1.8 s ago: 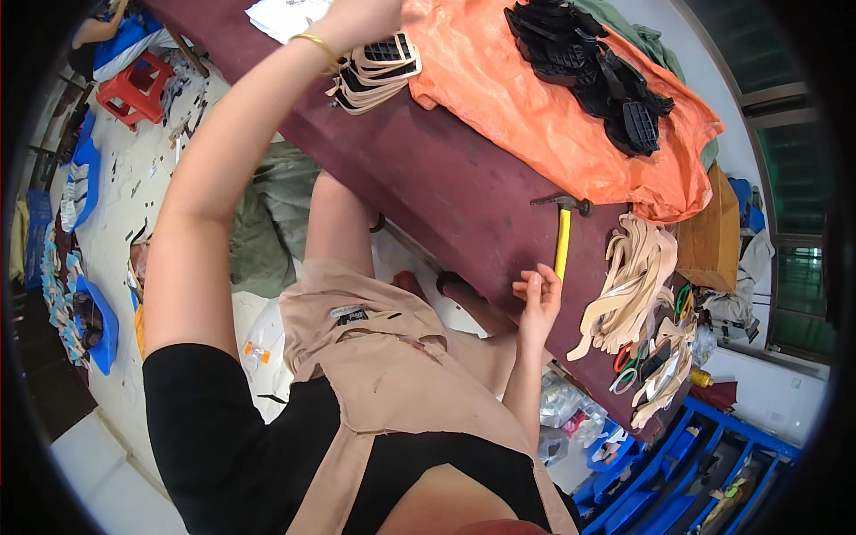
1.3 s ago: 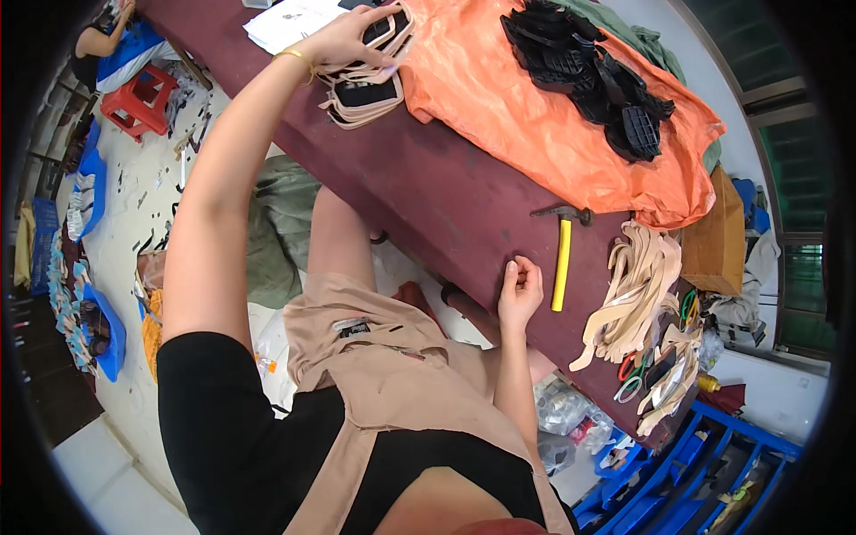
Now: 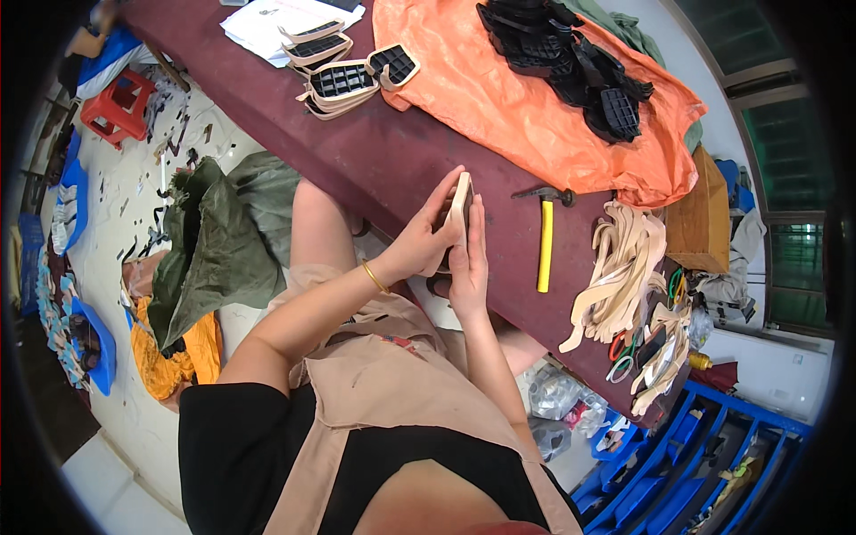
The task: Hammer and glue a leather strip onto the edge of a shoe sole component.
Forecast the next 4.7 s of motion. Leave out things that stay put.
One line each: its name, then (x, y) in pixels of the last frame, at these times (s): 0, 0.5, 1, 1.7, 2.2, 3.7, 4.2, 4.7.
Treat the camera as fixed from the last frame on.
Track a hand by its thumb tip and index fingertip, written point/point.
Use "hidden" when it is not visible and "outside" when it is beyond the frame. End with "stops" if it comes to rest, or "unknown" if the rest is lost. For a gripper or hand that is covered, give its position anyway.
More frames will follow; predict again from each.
black sole piece with beige trim: (455, 221) (428, 73) hidden hidden hidden hidden hidden hidden
black sole piece with beige trim: (392, 66) (396, 66) (399, 67) (364, 67) stops
beige leather strip: hidden hidden hidden hidden hidden (658, 242) (660, 253) (650, 319)
left hand: (466, 224)/(458, 169) (453, 103)/(434, 33) (403, 68)/(399, 31) (343, 36)/(344, 32) (364, 44)/(349, 42) (647, 250)/(647, 237) (657, 257)/(652, 245) (621, 228)/(618, 217)
right hand: (460, 245)/(474, 204) (466, 235)/(483, 205) (458, 232)/(471, 212) (465, 237)/(468, 226) (467, 239)/(471, 231) (651, 263)/(652, 260) (653, 264)/(655, 267) (666, 348)/(673, 338)

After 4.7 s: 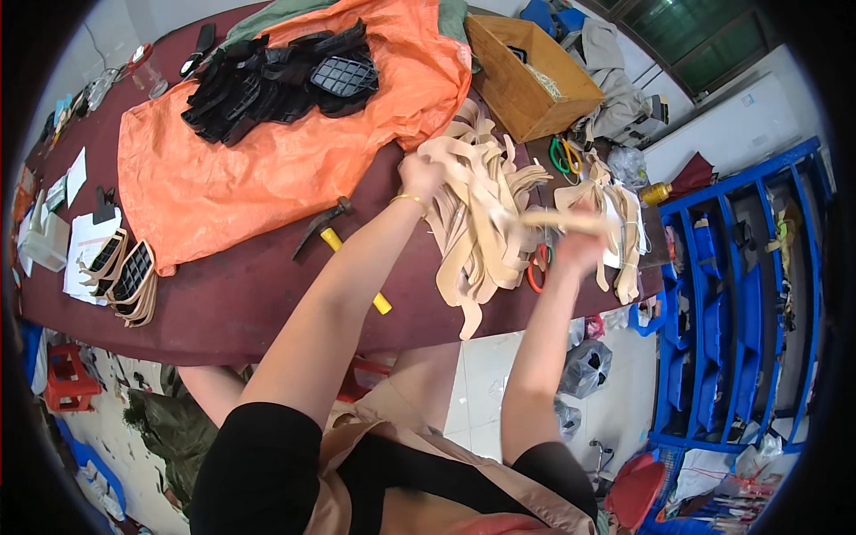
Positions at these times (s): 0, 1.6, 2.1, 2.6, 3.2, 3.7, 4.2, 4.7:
black sole piece with grid underside: hidden (303, 123) (306, 313) (307, 339) (312, 345) (313, 374) (325, 396) (337, 416)
beige leather strip: (555, 219) (506, 289) (269, 411) (310, 391) (321, 394) (335, 419) (343, 440) (354, 455)
left hand: (450, 166)/(441, 158) (318, 134)/(298, 108) (298, 314)/(312, 300) (286, 330)/(311, 316) (297, 350)/(319, 323) (298, 381)/(320, 338) (309, 414)/(327, 351) (320, 445)/(330, 392)
right hand: (597, 231)/(596, 215) (581, 277)/(566, 253) (272, 414)/(270, 405) (333, 389)/(348, 379) (353, 381)/(358, 370) (346, 377)/(352, 365) (369, 365)/(369, 354) (371, 368)/(367, 352)

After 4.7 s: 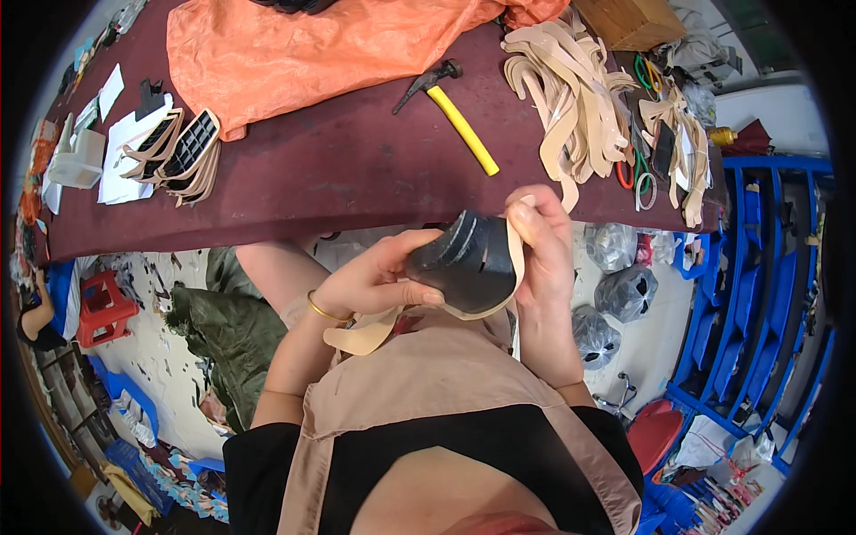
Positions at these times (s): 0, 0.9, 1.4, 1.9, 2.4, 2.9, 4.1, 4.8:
black sole piece with grid underside: (465, 265) (487, 175) (467, 211) (464, 222) (436, 214) (435, 210) (468, 168) (478, 172)
beige leather strip: (481, 313) (447, 230) (441, 275) (447, 287) (432, 260) (434, 267) (440, 220) (450, 221)
left hand: (433, 306)/(456, 238) (364, 191)/(377, 182) (415, 148)/(424, 135) (440, 181)/(449, 175) (403, 160)/(434, 177) (397, 153)/(428, 164) (359, 143)/(411, 124) (414, 168)/(426, 146)
right hand: (516, 204)/(510, 189) (507, 163)/(504, 133) (477, 201)/(484, 154) (475, 228)/(481, 156) (478, 215)/(471, 148) (458, 153)/(448, 147) (524, 163)/(482, 130) (525, 170)/(477, 154)

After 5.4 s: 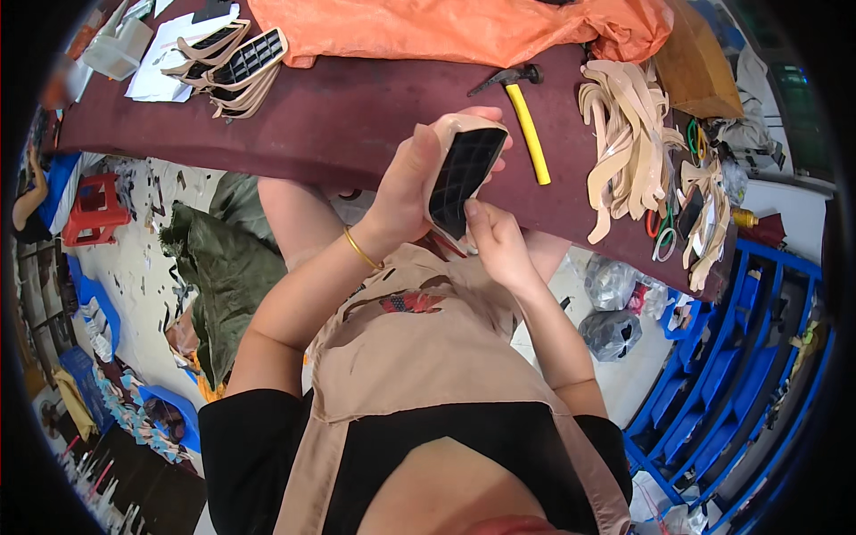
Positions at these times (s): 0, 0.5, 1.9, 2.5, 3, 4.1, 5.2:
black sole piece with grid underside: (464, 177) (463, 171) (467, 178) (464, 199) (452, 178) (428, 142) (424, 133)
beige leather strip: (455, 123) (453, 102) (476, 122) (477, 140) (470, 129) (434, 107) (425, 102)
hammer with yellow handle: (523, 120) (523, 120) (523, 120) (523, 120) (523, 120) (486, 167) (467, 186)
left hand: (400, 112)/(486, 112) (385, 95)/(483, 97) (448, 135)/(458, 119) (466, 152)/(473, 138) (449, 125)/(456, 130) (423, 176)/(425, 176) (416, 121)/(407, 109)
right hand: (469, 208)/(456, 232) (486, 188)/(466, 169) (520, 165)/(485, 153) (494, 150)/(491, 152) (484, 141)/(473, 150) (489, 179)/(487, 158) (466, 197)/(466, 175)

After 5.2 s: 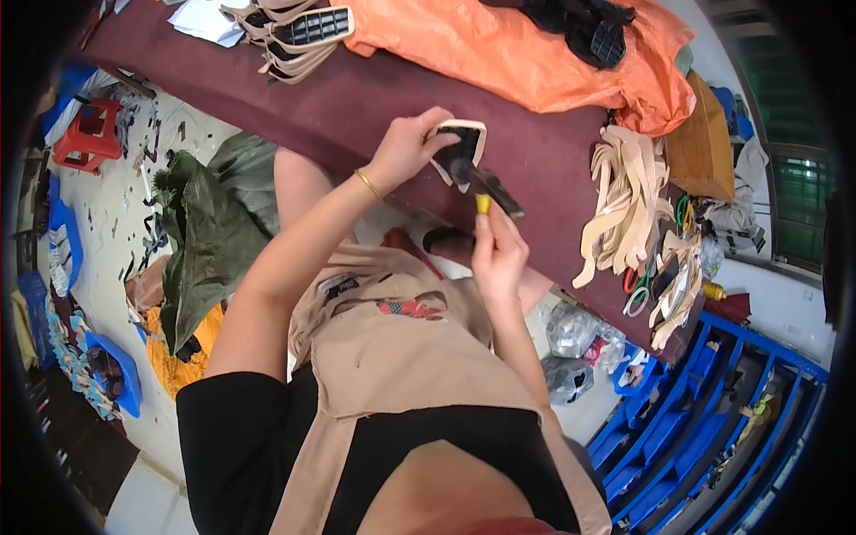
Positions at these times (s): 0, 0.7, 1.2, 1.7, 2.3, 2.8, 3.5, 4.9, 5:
black sole piece with grid underside: (457, 151) (458, 174) (454, 163) (450, 167) (459, 174) outside (300, 8) stops
beige leather strip: (464, 123) (468, 126) (474, 136) (459, 131) (436, 192) outside outside stops
hammer with yellow handle: (484, 210) (536, 176) (549, 166) (476, 168) (542, 167) stops
left hand: (453, 138)/(448, 125) (456, 137)/(455, 130) (423, 191)/(434, 179) (431, 175)/(431, 172) (461, 121)/(464, 135) outside (418, 134)/(417, 132) (236, 43)/(236, 36) (224, 14)/(226, 9)
right hand: (480, 220)/(484, 200) (513, 171)/(530, 149) (545, 172)/(556, 163) (489, 170)/(490, 143) (482, 120)/(473, 131) (554, 157)/(554, 144) (565, 235)/(561, 229) (557, 233)/(556, 237) (558, 232)/(557, 236)

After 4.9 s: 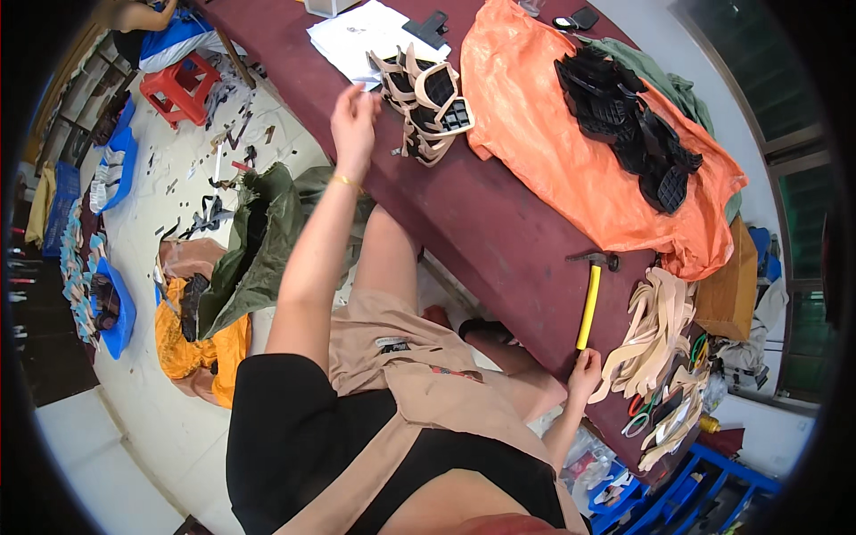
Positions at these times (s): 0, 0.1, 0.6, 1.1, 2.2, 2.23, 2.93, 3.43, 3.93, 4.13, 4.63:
beige leather strip: hidden hidden hidden hidden hidden hidden hidden hidden (663, 311) (659, 310) (760, 407)
left hand: (373, 92)/(372, 84) (369, 58)/(370, 53) (398, 39)/(404, 46) (414, 52)/(405, 58) (379, 95)/(381, 89) (383, 98)/(385, 91) (406, 134)/(401, 118) (400, 149)/(405, 140) (551, 319)/(557, 316) (642, 338)/(649, 331) (657, 330)/(655, 325)
right hand: (585, 351)/(583, 354) (586, 351)/(583, 354) (587, 351)/(586, 353) (588, 350)/(587, 352) (587, 351)/(586, 352) (587, 351)/(586, 353) (588, 351)/(587, 352) (584, 348)/(584, 345) (656, 315)/(667, 313) (660, 309)/(665, 310) (790, 382)/(787, 375)

